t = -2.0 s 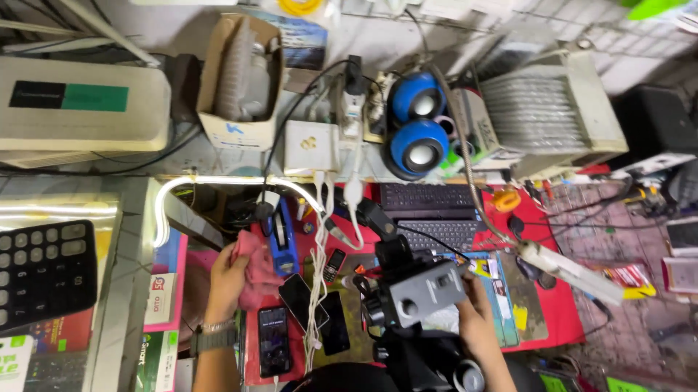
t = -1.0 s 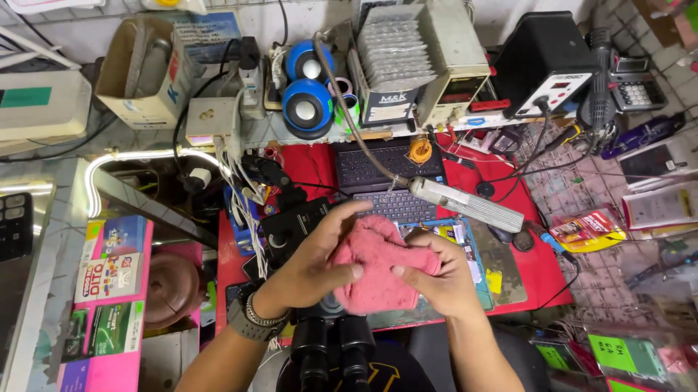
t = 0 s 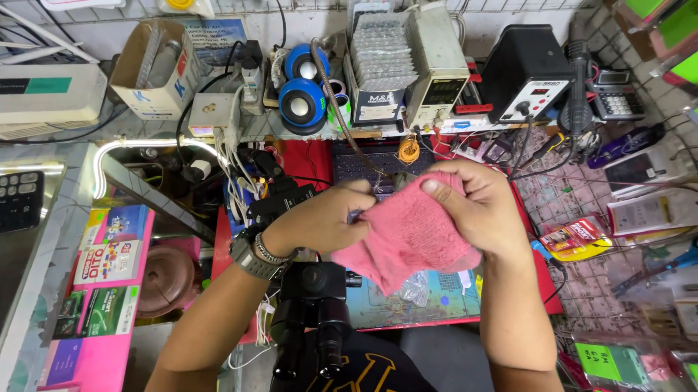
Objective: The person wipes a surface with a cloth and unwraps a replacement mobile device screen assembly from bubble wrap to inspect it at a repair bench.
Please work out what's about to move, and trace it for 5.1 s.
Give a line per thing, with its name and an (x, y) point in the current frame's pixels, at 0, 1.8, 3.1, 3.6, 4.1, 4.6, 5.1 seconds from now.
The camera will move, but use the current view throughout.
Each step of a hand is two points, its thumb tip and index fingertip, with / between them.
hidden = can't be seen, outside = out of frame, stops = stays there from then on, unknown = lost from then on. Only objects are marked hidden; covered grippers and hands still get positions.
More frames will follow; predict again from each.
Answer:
pink cleaning cloth: (412, 231) (254, 267) outside outside (271, 389) outside (323, 387)
clear bubble wrap pouch: (414, 289) (399, 282) (316, 375) (338, 376) (350, 347) (342, 358) (338, 371)
left hand: (365, 226)/(354, 224) (221, 277)/(237, 256) outside outside/(276, 384) (287, 367)/(289, 338) (306, 383)/(301, 341) (360, 376)/(297, 343)
right hand: (422, 187)/(422, 178) (417, 268)/(426, 271) (361, 381)/(319, 326) (366, 384)/(374, 381) (388, 350)/(408, 338) (387, 340)/(379, 342) (375, 329)/(379, 331)

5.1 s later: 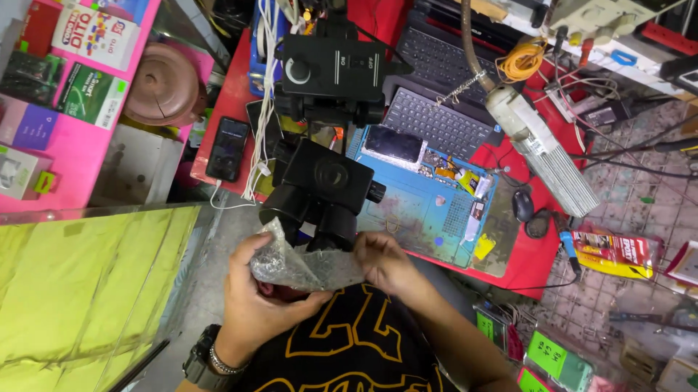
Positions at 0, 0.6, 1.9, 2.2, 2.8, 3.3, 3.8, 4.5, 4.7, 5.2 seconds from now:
pink cleaning cloth: (278, 291) (272, 281) (268, 292) (253, 277) hidden hidden hidden hidden (232, 273) (343, 310)
clear bubble wrap pouch: (303, 265) (307, 259) (296, 254) (282, 247) (316, 248) (316, 248) (296, 263) stops
yellow rubber band: hidden hidden (322, 280) (280, 272) hidden hidden (295, 254) stops
left hand: (322, 296)/(267, 234) (316, 285)/(260, 230) (293, 272)/(271, 232) (279, 263)/(276, 233) (282, 268)/(277, 232) (281, 272)/(274, 230) (270, 274)/(273, 240) (284, 266)/(280, 231) (261, 278)/(259, 228) (356, 327)/(387, 239)
right hand: (358, 249)/(362, 254) (394, 216)/(393, 217) (306, 285)/(295, 287) (273, 290)/(258, 279) (236, 278)/(241, 271) (243, 271)/(241, 259) (307, 296)/(314, 273) (338, 263)/(336, 260) (329, 290)/(338, 263) (356, 294)/(363, 239)

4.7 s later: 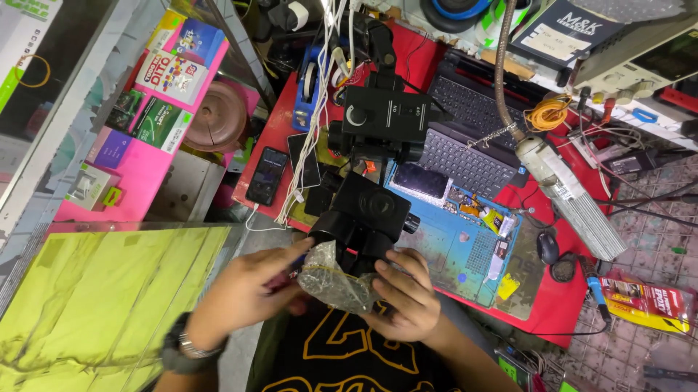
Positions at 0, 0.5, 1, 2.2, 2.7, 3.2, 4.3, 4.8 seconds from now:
pink cleaning cloth: (284, 283) (396, 316) (445, 251) hidden hidden (395, 256) (381, 242) (411, 236)
black stereo microscope: (373, 180) (373, 180) (373, 180) (366, 180) (365, 182) (341, 178) (372, 177) (370, 180)
left hand: (306, 291)/(311, 245) (419, 321)/(443, 254) (389, 222)/(403, 201) (331, 199)/(340, 182) (326, 203)/(337, 189) (332, 219)/(340, 200) (347, 205)/(337, 211) (368, 223)/(337, 205)
right hand: (366, 307)/(378, 281) (401, 307)/(406, 259) (465, 225)/(458, 214) (411, 216)/(400, 216) (409, 211)/(406, 216) (389, 251)/(388, 239) (405, 256)/(389, 223) (434, 248)/(419, 232)

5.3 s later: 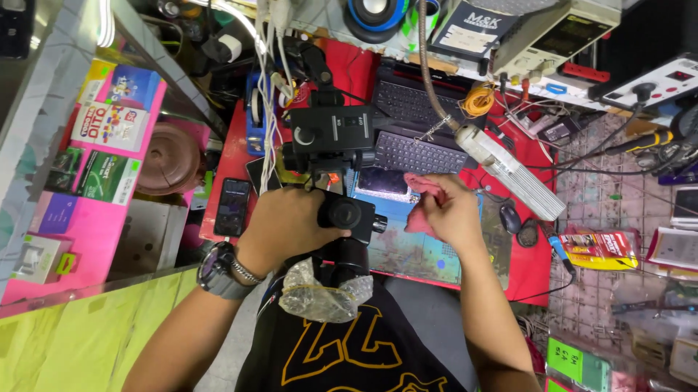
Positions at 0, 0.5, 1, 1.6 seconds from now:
pink cleaning cloth: (423, 201) (396, 239) (374, 251) (376, 270)
right hand: (422, 199)/(412, 184) (395, 233)/(383, 221) (374, 255)/(366, 248) (368, 242)/(363, 246)

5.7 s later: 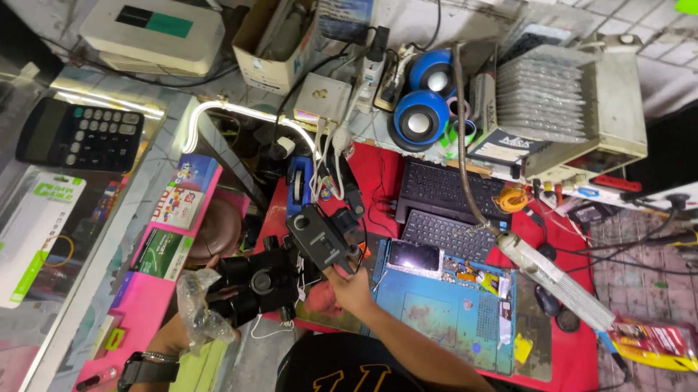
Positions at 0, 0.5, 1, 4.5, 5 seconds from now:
pink cleaning cloth: (324, 297) (365, 286) (394, 262) (431, 302) (412, 334)
black stereo microscope: (284, 270) (321, 279) (358, 263) (371, 221) (365, 224)
right hand: (319, 258)/(329, 269) (362, 262)/(367, 277) (393, 236)/(409, 244) (435, 284)/(442, 279) (419, 326)/(422, 322)

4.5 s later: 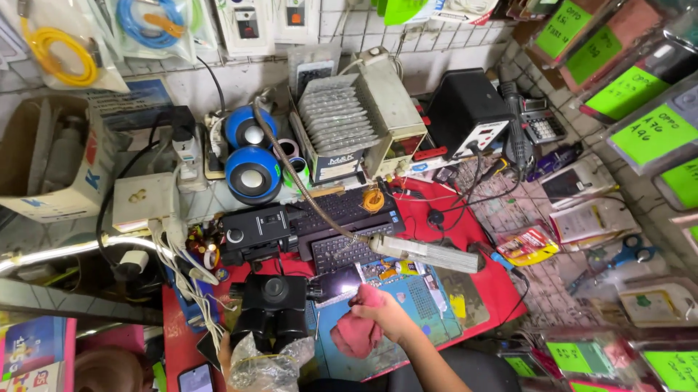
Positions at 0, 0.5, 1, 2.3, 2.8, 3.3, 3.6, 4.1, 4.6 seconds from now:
pink cleaning cloth: (358, 324) (360, 363) (399, 335) (310, 278) (343, 309) (482, 263) (550, 161) (446, 138) (420, 164)
black stereo microscope: (270, 283) (273, 284) (273, 290) (272, 291) (301, 277) stops
left hand: (244, 353)/(225, 339) (235, 351)/(231, 329) (249, 374)/(233, 329) (278, 389)/(253, 339) outside/(239, 340) (367, 282)/(366, 245) (409, 170)/(403, 132) (398, 146)/(392, 120) (348, 158)/(358, 119)
right hand: (352, 307)/(357, 297) (362, 352)/(363, 345) (406, 328)/(396, 327) (300, 267)/(275, 223) (327, 289)/(330, 259) (492, 247)/(488, 239) (536, 172)/(560, 154) (459, 154)/(446, 134) (403, 180)/(426, 121)

